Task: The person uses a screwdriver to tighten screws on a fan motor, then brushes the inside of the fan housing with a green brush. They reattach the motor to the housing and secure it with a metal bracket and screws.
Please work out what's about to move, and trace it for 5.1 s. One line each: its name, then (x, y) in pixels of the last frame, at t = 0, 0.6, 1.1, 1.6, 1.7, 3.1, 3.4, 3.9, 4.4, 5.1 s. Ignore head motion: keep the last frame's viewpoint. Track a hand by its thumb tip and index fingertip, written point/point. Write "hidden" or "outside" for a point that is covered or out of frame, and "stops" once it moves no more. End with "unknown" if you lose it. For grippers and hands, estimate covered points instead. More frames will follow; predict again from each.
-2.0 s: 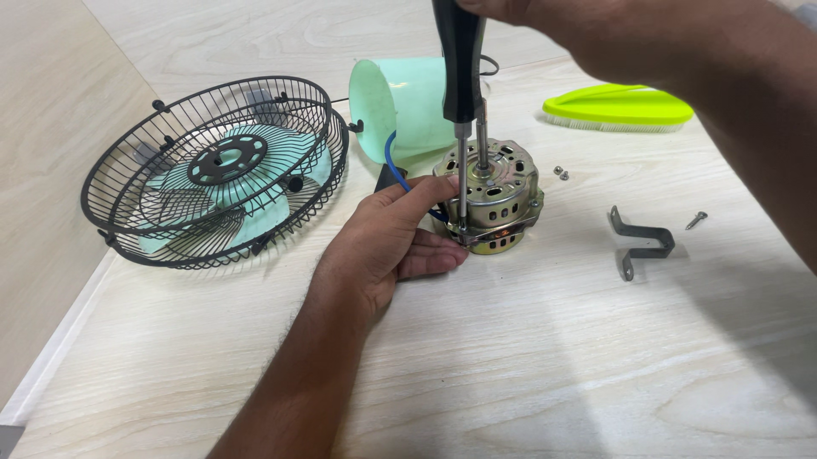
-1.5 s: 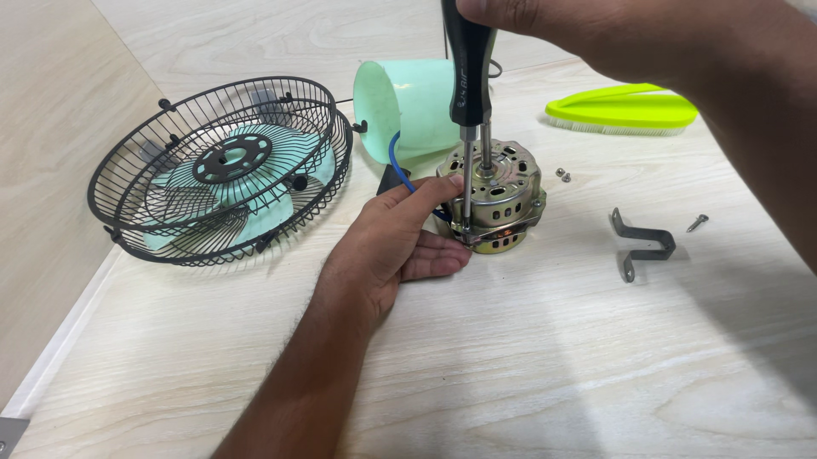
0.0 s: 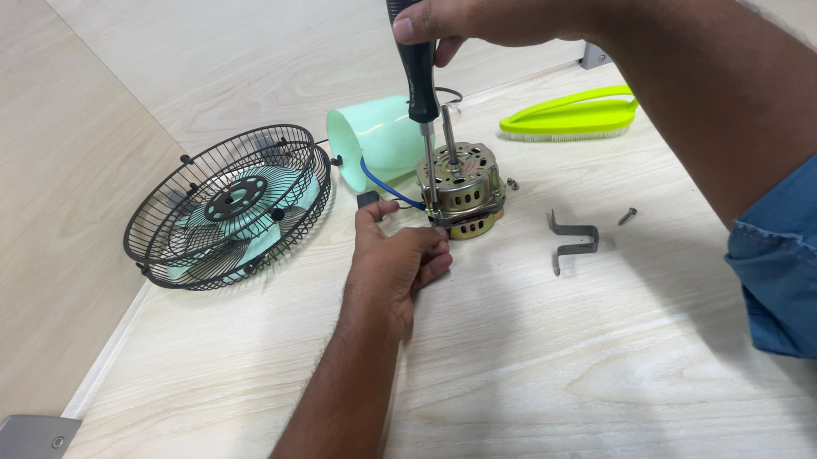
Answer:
black-handled screwdriver: (423, 92) (430, 84) (422, 84) (412, 104) (429, 114) (578, 245) (586, 250) (574, 259) (577, 260) (558, 247)
metal fan motor: (461, 190) (470, 184) (470, 178) (385, 208) (382, 210) (416, 211) (414, 210) (416, 209) (417, 209) (409, 210)
mint green motor housing: (377, 144) (377, 144) (377, 144) (382, 137) (375, 137) (417, 142) stops
left hand: (443, 228)/(396, 207) (514, 205)/(425, 164) (499, 190)/(433, 168) (404, 242)/(352, 174) (398, 249)/(352, 178) (412, 237)/(389, 218) (419, 233)/(392, 219) (412, 229)/(394, 220) (412, 230)/(394, 220) (399, 229)/(383, 212)
right hand: (402, 20)/(409, 20) (411, 18)/(418, 19) (410, 26)/(421, 17) (438, 70)/(447, 55) (471, 97)/(485, 68) (628, 278)/(608, 236) (635, 276)/(627, 245) (614, 298)/(596, 250) (611, 302)/(608, 253) (614, 289)/(596, 244)

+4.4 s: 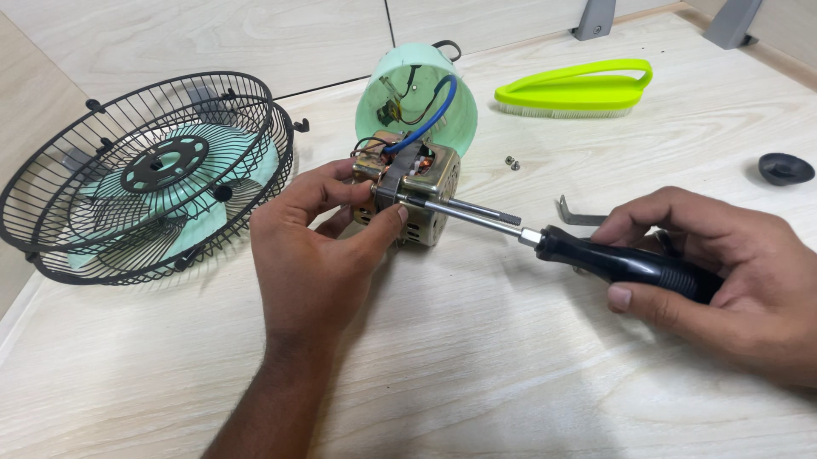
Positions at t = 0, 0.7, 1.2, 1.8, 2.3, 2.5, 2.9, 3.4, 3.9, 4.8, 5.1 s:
black-handled screwdriver: (571, 250) (554, 235) (529, 240) (523, 245) (524, 226) (525, 223) (524, 216) (522, 222) (523, 220) (517, 225) (517, 224)
metal fan motor: (407, 187) (395, 188) (385, 188) (384, 188) (383, 185) (382, 184) (381, 184) (380, 183) (376, 184) stops
left hand: (400, 212)/(379, 199) (383, 210)/(364, 189) (367, 207)/(350, 188) (365, 207)/(347, 186) (363, 205)/(349, 186) (362, 204)/(346, 185) (362, 204)/(345, 185) (359, 206)/(341, 182) (358, 205)/(341, 184) stops
right hand: (606, 297)/(602, 243) (613, 284)/(593, 235) (595, 282)/(581, 240) (591, 266)/(562, 249) (598, 269)/(577, 234) (596, 235)/(575, 231) (591, 270)/(589, 229) (578, 273)/(588, 234) (578, 266)/(576, 225) (584, 229)/(589, 263) (575, 269)/(577, 241)

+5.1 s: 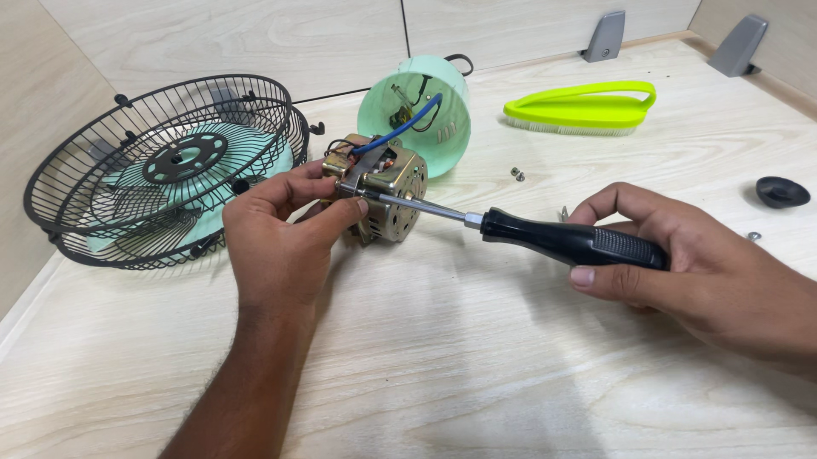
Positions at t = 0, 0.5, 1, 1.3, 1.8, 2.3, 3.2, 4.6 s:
right hand: (572, 277)/(577, 250) (578, 276)/(576, 254) (576, 248)/(568, 263) (563, 277)/(562, 244) (573, 262)/(571, 256) (569, 254)/(571, 285) (553, 288)/(554, 262) (568, 250)/(564, 277)

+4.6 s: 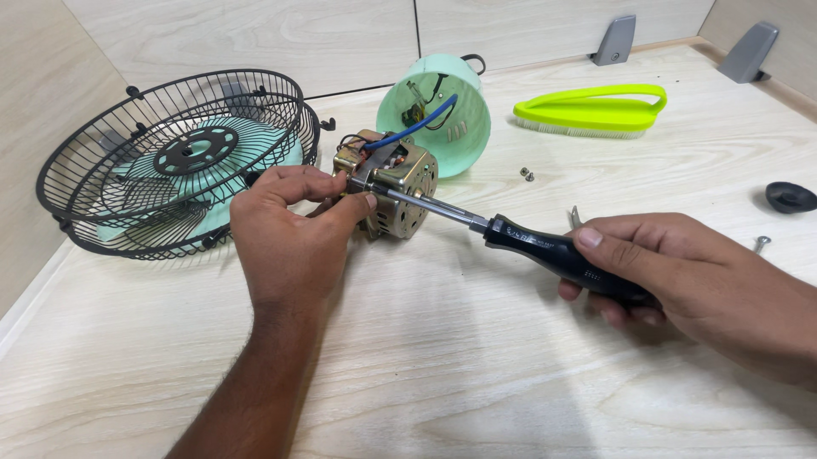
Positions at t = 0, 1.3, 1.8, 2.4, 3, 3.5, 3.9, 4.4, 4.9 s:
black-handled screwdriver: (520, 240) (521, 241) (515, 246) (511, 255) (511, 246) (510, 245) (513, 241) (517, 236) (518, 235)
right hand: (578, 250)/(573, 277) (577, 261)/(572, 273) (577, 269)/(562, 269) (566, 304)/(558, 269) (587, 296)/(564, 262) (587, 286)/(574, 257) (605, 263)/(584, 260) (601, 286)/(590, 250) (599, 270)/(583, 249)

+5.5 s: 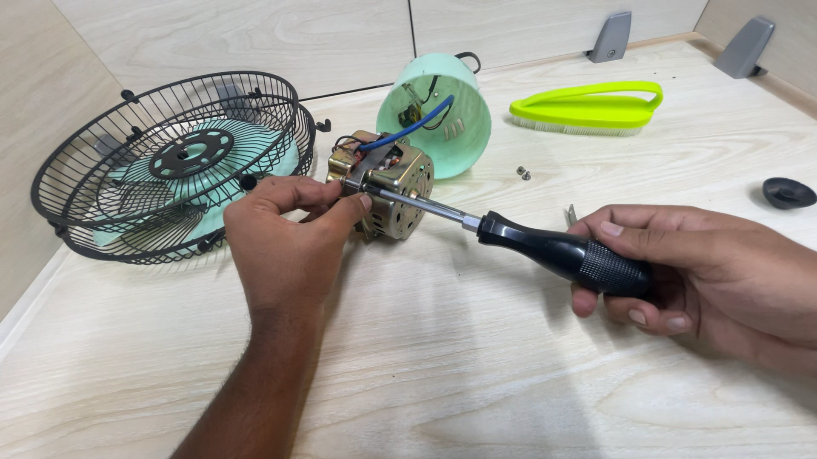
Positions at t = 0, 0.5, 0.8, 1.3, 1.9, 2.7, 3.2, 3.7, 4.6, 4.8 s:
black-handled screwdriver: (512, 237) (514, 233) (512, 237) (515, 237) (513, 236) (514, 235) (510, 237) (513, 235) (500, 249) (505, 241)
left hand: (364, 198)/(345, 195) (367, 201)/(342, 198) (368, 202)/(343, 182) (366, 202)/(346, 188) (367, 200)/(348, 177) (369, 203)/(341, 176) (364, 200)/(346, 174) (366, 201)/(347, 179) (403, 210)/(352, 187) (404, 210)/(354, 185)
right hand: (607, 226)/(579, 243) (610, 242)/(589, 239) (601, 295)/(584, 249) (609, 248)/(595, 267) (601, 282)/(581, 250) (597, 279)/(578, 247) (604, 247)/(591, 275) (599, 279)/(584, 246) (587, 267)/(561, 269) (569, 286)/(562, 254)

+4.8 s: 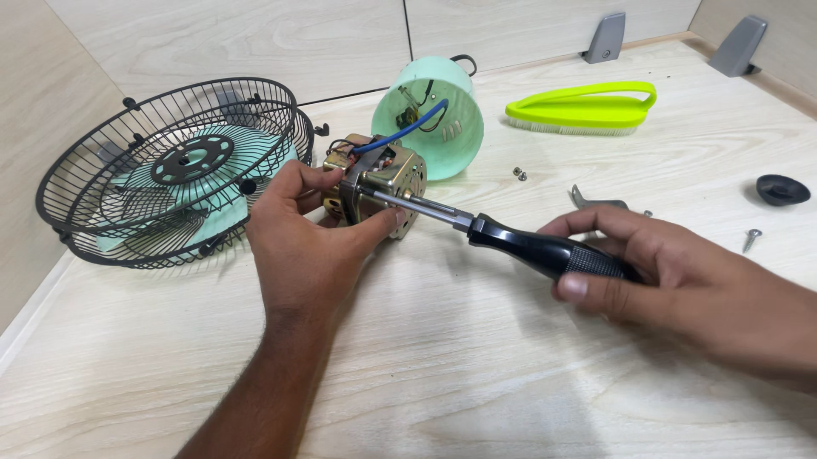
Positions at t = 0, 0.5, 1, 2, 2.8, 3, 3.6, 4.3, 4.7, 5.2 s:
black-handled screwdriver: (503, 240) (508, 239) (508, 241) (506, 245) (510, 239) (513, 237) (502, 243) (494, 230) (487, 236) (473, 239)
left hand: (402, 210)/(351, 185) (404, 211)/(352, 185) (419, 208)/(350, 182) (412, 204)/(346, 184) (413, 206)/(355, 198) (413, 205)/(355, 197) (410, 202)/(348, 193) (413, 203)/(344, 187) (407, 203)/(343, 186) (401, 202)/(342, 182)
right hand: (567, 284)/(559, 251) (558, 270)/(549, 242) (550, 295)/(540, 229) (552, 290)/(545, 231) (562, 244)/(533, 234) (565, 224)/(525, 235) (533, 282)/(498, 217) (512, 268)/(481, 206) (501, 272)/(464, 207) (480, 262)/(458, 217)

